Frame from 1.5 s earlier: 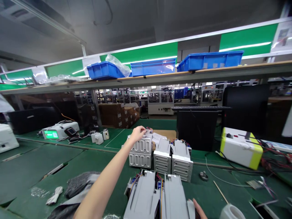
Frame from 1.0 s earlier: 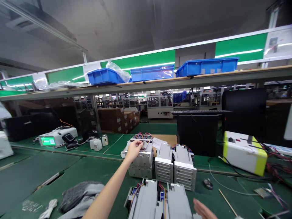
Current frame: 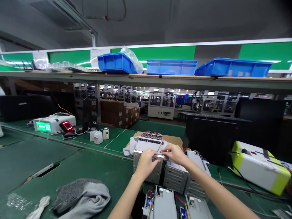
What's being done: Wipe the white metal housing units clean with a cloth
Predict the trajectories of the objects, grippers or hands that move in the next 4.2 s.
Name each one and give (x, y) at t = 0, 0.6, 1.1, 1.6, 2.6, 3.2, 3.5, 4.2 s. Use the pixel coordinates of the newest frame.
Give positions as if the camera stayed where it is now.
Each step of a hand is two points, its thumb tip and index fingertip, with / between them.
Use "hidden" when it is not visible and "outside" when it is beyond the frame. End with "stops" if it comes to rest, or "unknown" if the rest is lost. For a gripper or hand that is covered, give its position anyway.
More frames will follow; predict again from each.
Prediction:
small gray wiping cloth: (164, 153) (163, 152) (164, 152) (171, 148) (214, 182) (169, 156) (163, 151) (168, 148)
right hand: (160, 152)/(160, 148) (162, 151)/(162, 147) (163, 153)/(163, 149) (169, 147)/(169, 143) (214, 180)/(207, 179) (168, 156)/(167, 151) (162, 150)/(163, 145) (166, 145)/(167, 142)

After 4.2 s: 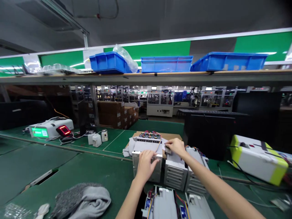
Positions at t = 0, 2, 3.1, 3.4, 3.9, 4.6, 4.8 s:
white metal housing unit: (177, 209) outside outside outside outside outside outside
small gray wiping cloth: (168, 148) outside outside outside outside outside outside
left hand: (160, 160)/(157, 155) outside outside outside outside outside outside
right hand: (166, 146)/(166, 142) outside outside outside outside outside outside

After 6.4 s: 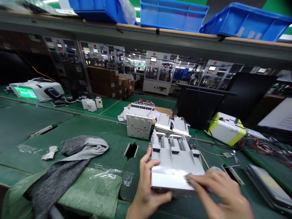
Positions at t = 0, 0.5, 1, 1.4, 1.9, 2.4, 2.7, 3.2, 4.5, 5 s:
small gray wiping cloth: (189, 179) (194, 179) (221, 185) (207, 181) (202, 182) (200, 177) (210, 172) (168, 174) (167, 193) (217, 181)
left hand: (168, 188)/(158, 164) (167, 184)/(158, 163) (166, 182)/(159, 163) (166, 183)/(158, 163) (167, 182)/(158, 164) (166, 183)/(158, 164) (166, 182)/(158, 163) (162, 179)/(156, 162) (162, 179)/(157, 162) (168, 183)/(157, 165)
right hand: (183, 183)/(181, 179) (191, 183)/(190, 181) (219, 186)/(216, 182) (205, 183)/(202, 180) (203, 184)/(202, 184) (202, 182)/(201, 180) (208, 176)/(207, 176) (170, 176)/(166, 176) (180, 190)/(167, 191) (224, 186)/(221, 181)

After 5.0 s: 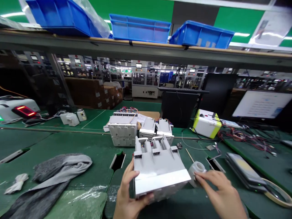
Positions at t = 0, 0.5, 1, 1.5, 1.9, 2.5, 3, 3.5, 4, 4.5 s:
white metal housing unit: (159, 169) (153, 170) (150, 171) (153, 170) (154, 168) stops
small gray wiping cloth: (195, 177) (170, 160) (152, 163) (130, 157) (131, 157) (133, 158) (133, 159) (131, 163) (131, 165) (118, 158)
left hand: (147, 190)/(136, 173) (125, 178)/(124, 169) (144, 173)/(146, 158) (130, 161)/(132, 156) (130, 161)/(132, 157) (132, 161)/(133, 154) (131, 160)/(135, 157) (128, 165)/(136, 160) (125, 167)/(133, 164) (122, 149)/(116, 159)
right hand: (200, 181)/(198, 177) (176, 164)/(171, 162) (158, 159)/(153, 159) (167, 169)/(169, 153) (168, 168)/(168, 156) (168, 169)/(168, 158) (167, 172)/(167, 162) unknown

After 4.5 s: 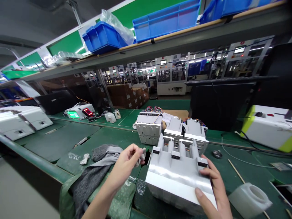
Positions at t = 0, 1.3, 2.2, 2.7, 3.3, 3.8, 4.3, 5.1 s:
small gray wiping cloth: (141, 156) (155, 157) (152, 168) (152, 168) hidden hidden hidden hidden
left hand: (145, 148)/(140, 157) (154, 160)/(158, 158) (151, 166)/(158, 169) (149, 167)/(156, 171) (147, 171)/(153, 165) (148, 169)/(152, 167) (147, 158)/(152, 156) (150, 160)/(153, 159)

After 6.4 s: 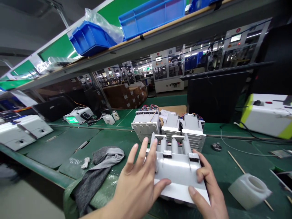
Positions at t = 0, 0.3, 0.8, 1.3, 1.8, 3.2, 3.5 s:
left hand: (169, 182)/(157, 156) (158, 171)/(155, 160) (158, 160)/(152, 153) (154, 165)/(156, 162) (149, 159)/(153, 155) (154, 162)/(156, 167) (162, 178)/(162, 161)

